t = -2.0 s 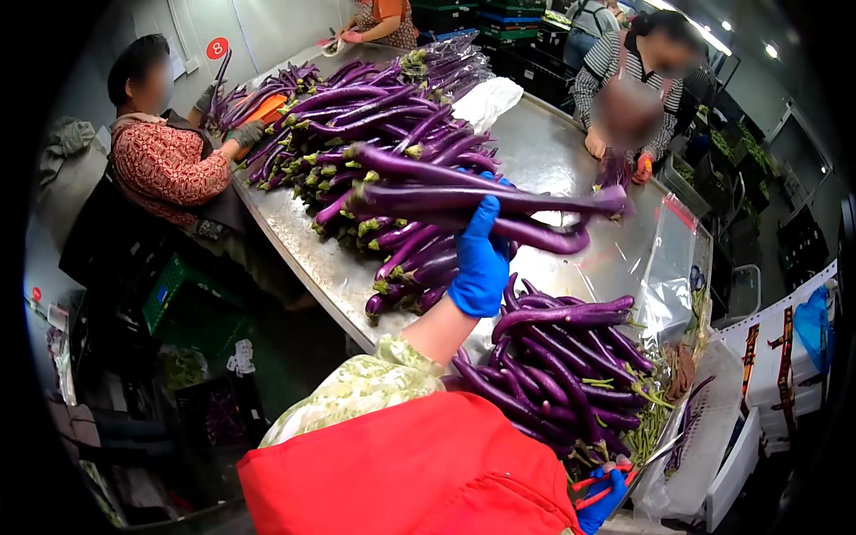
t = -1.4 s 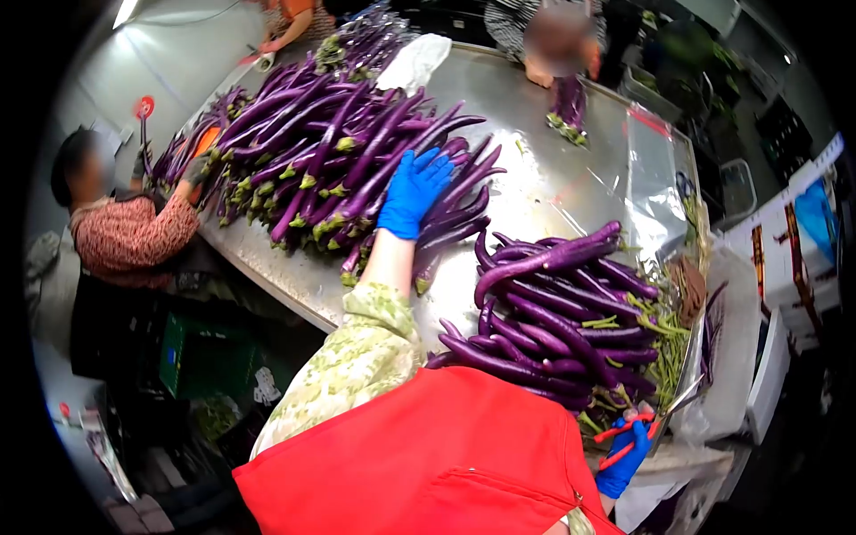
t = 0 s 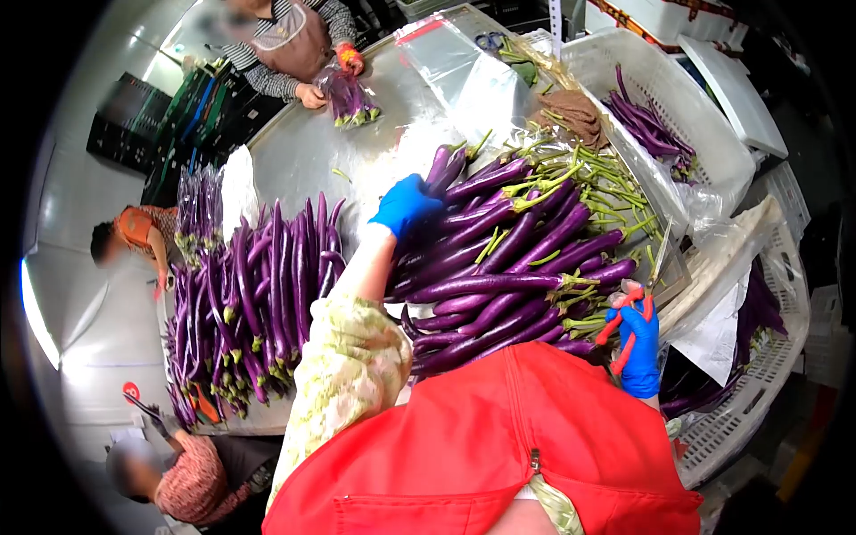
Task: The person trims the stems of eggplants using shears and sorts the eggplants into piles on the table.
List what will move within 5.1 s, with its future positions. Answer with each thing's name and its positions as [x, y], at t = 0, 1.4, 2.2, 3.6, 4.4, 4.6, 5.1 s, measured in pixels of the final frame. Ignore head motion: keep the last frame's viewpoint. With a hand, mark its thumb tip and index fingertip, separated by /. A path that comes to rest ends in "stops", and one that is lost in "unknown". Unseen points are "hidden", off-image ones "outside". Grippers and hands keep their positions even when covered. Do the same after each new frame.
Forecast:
red-handled shears: [642, 305] [617, 280] [611, 314] [601, 291] [601, 307] [623, 307] [616, 295]
pair of long purple eggplants: [423, 203] [491, 288] [475, 311] [258, 294] [258, 278] [259, 283] [271, 286]
left hand: [440, 205]/[426, 192] [473, 353]/[499, 290] [454, 363]/[472, 309] [256, 306]/[231, 288] [309, 272]/[280, 249] [310, 274]/[280, 248] [350, 301]/[330, 269]
right hand: [628, 307]/[628, 285] [611, 300]/[623, 267] [601, 344]/[605, 315] [581, 312]/[586, 285] [582, 320]/[590, 295] [601, 316]/[610, 293] [588, 300]/[594, 277]

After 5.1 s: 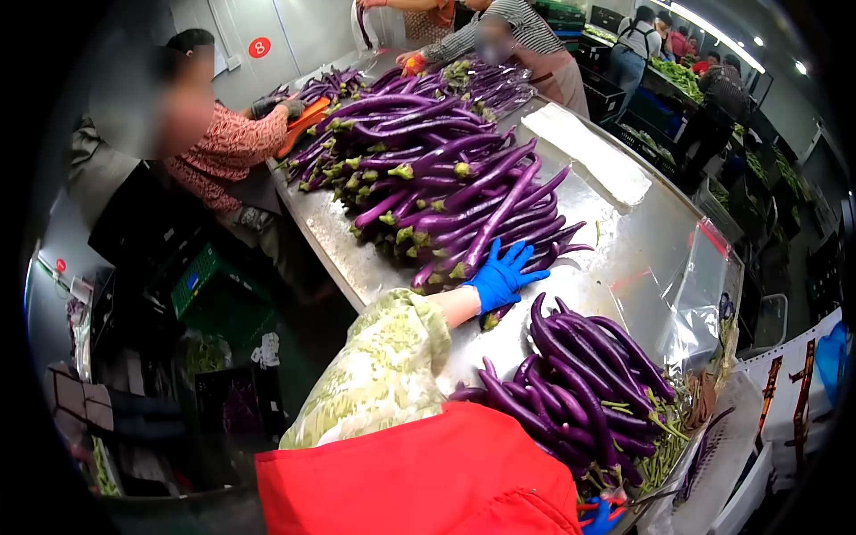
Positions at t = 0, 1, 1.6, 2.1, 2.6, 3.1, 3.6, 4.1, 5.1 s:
red-handled shears: [618, 506] [625, 472] [638, 463] stops
right hand: [609, 490]/[621, 485] [610, 465]/[618, 450] [621, 456]/[627, 438] [620, 449]/[626, 431] [620, 450]/[625, 430] [619, 462]/[628, 438] [616, 467]/[629, 445] [621, 461]/[630, 443] [618, 470]/[627, 444]

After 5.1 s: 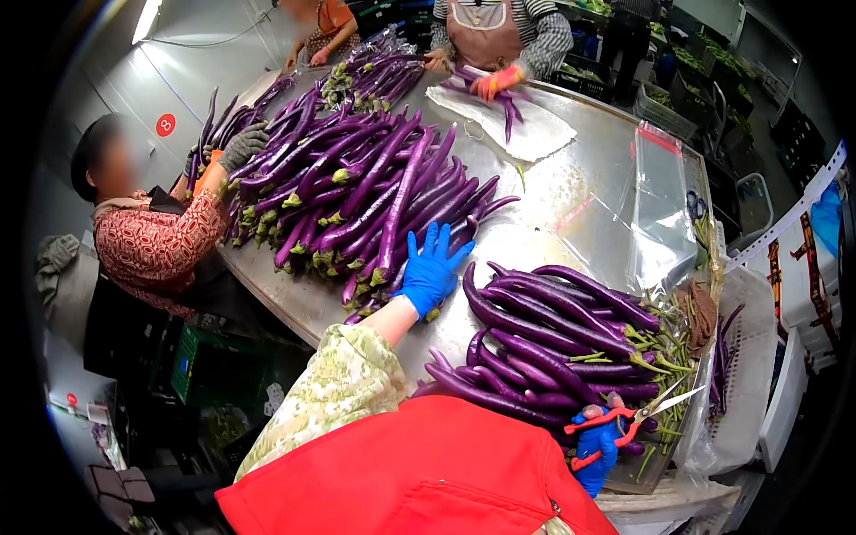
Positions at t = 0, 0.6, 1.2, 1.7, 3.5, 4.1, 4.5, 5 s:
red-handled shears: [631, 419] [632, 418] [633, 417] [630, 419] [634, 417] [633, 416] [640, 426] [648, 438]
left hand: [456, 275]/[471, 242] [464, 278]/[472, 243] [464, 297]/[482, 272] [487, 305]/[507, 283] [488, 306]/[506, 284] [492, 307]/[508, 285] stops
right hand: [606, 434]/[615, 397] [604, 433]/[615, 394] [607, 415]/[613, 391] [603, 420]/[613, 394] [606, 433]/[614, 394] [607, 423]/[613, 394] [615, 437]/[621, 401] [637, 436]/[640, 406]

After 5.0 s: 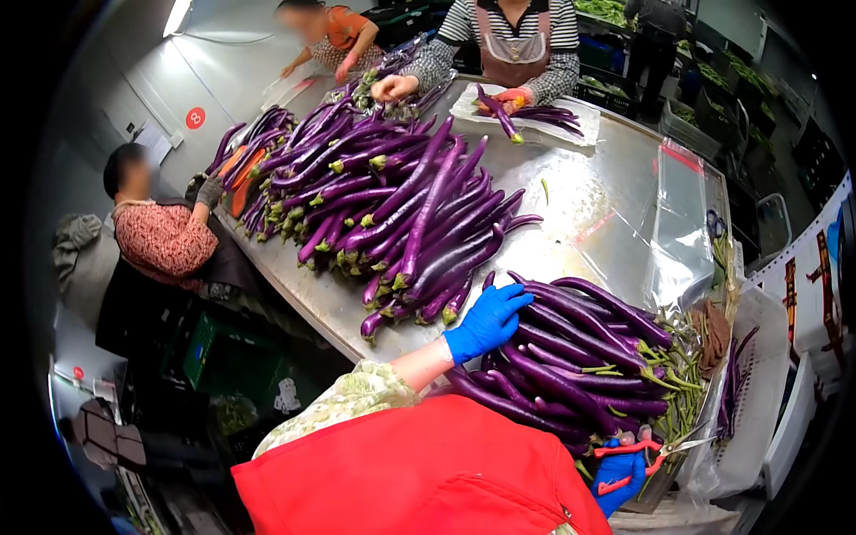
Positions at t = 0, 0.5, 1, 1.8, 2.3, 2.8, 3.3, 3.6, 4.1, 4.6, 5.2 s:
red-handled shears: [653, 453] [650, 449] [647, 449] [653, 448] [648, 452] [656, 454] [656, 440] [657, 452] [672, 464] [664, 472] [659, 465]
single long dark purple eggplant: [615, 304] [615, 304] [615, 304] [615, 304] [623, 301] [638, 278] [611, 340] [603, 351] [613, 332] [588, 306] [595, 309]
left hand: [513, 315]/[531, 296] [512, 316]/[530, 296] [515, 330]/[534, 313] [546, 292]/[559, 277] [633, 314]/[645, 297] [640, 300]/[652, 278] [631, 372]/[653, 355] [629, 380]/[650, 362] [625, 359]/[657, 335] [608, 329]/[609, 312] [606, 330]/[610, 314]
right hand: [642, 451]/[647, 421] [640, 455]/[643, 428] [638, 454]/[640, 428] [639, 453]/[639, 432] [637, 456]/[640, 435] [633, 460]/[657, 439] [628, 456]/[654, 434] [631, 459]/[655, 438] [642, 466]/[663, 449] [639, 473]/[659, 459] [634, 467]/[656, 453]

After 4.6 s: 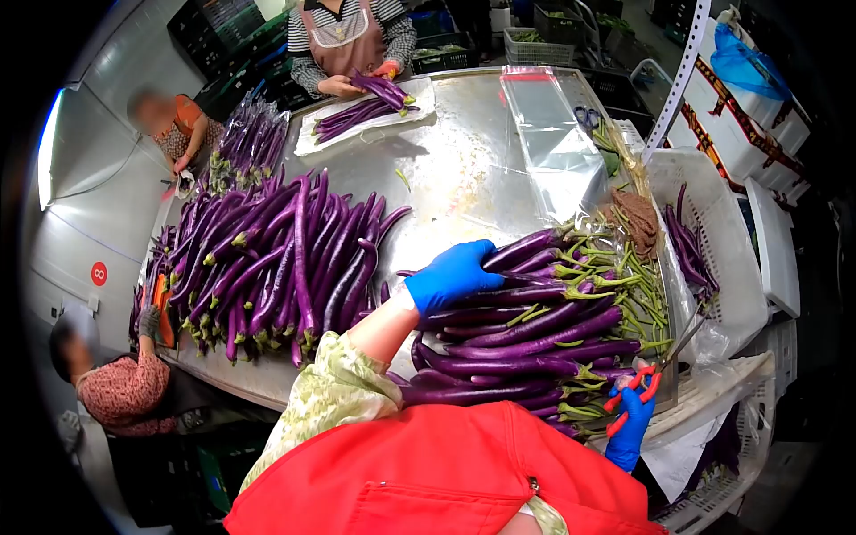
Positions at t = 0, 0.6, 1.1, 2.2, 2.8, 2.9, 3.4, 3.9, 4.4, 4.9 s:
red-handled shears: [653, 373] [644, 369] [641, 370] [639, 368] [639, 377] [636, 368] [635, 372] [637, 368] [631, 365] [623, 373]
single long dark purple eggplant: [479, 265] [492, 263] [489, 258] [487, 238] [499, 268] [492, 242] [364, 231] [262, 233] [265, 261] [287, 248]
left hand: [500, 279]/[496, 262] [505, 279]/[503, 261] [510, 270]/[509, 251] [499, 254]/[514, 241] [507, 281]/[523, 259] [500, 268]/[520, 246] [379, 254]/[397, 236] [279, 255]/[292, 238] [273, 273]/[288, 254] [344, 257]/[363, 231]
right hand: [626, 388]/[641, 362] [618, 385]/[634, 358] [617, 384]/[634, 357] [614, 384]/[630, 358] [616, 380]/[636, 356] [614, 374]/[634, 350] [616, 381]/[636, 356] [615, 379]/[634, 357] [617, 377]/[637, 356] [604, 385]/[623, 356]

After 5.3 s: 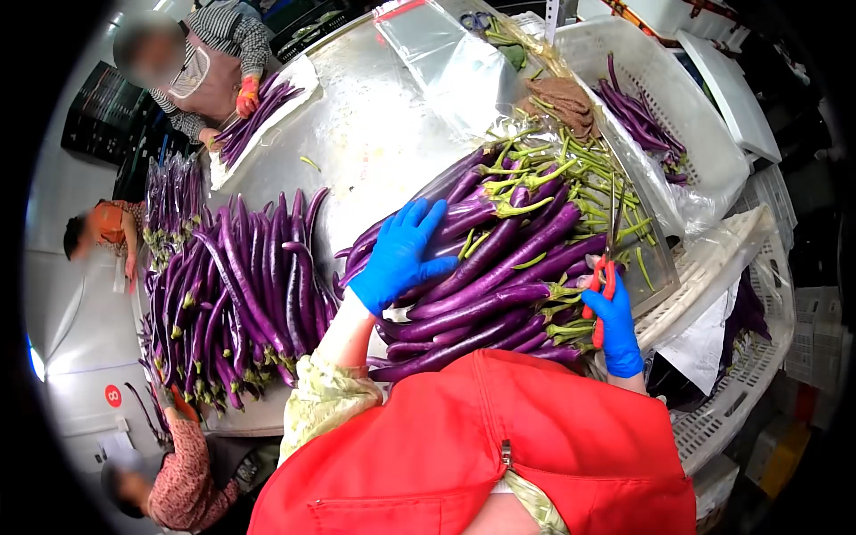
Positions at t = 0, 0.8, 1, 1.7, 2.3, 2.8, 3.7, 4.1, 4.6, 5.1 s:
red-handled shears: [606, 265] [607, 264] [604, 262] [613, 259] [588, 259] [577, 251] [575, 249] [595, 264] [574, 268] [579, 283]
pair of long purple eggplants: [431, 230] [432, 244] [432, 259] [372, 183] [425, 202] [437, 202] [441, 207] [428, 212] [448, 240] [440, 243]
left hand: [447, 254]/[440, 202] [459, 268]/[442, 217] [460, 269]/[441, 227] [391, 190]/[374, 147] [448, 228]/[433, 167] [460, 237]/[445, 177] [456, 237]/[446, 179] [442, 240]/[433, 183] [457, 270]/[465, 211] [447, 275]/[447, 222]
right hand: [587, 294]/[594, 260] [587, 289]/[597, 253] [586, 287]/[595, 253] [590, 289]/[602, 255] [571, 300]/[595, 251] [552, 296]/[570, 245] [554, 291]/[566, 247] [574, 312]/[577, 267] [562, 312]/[564, 263] [565, 312]/[565, 285]

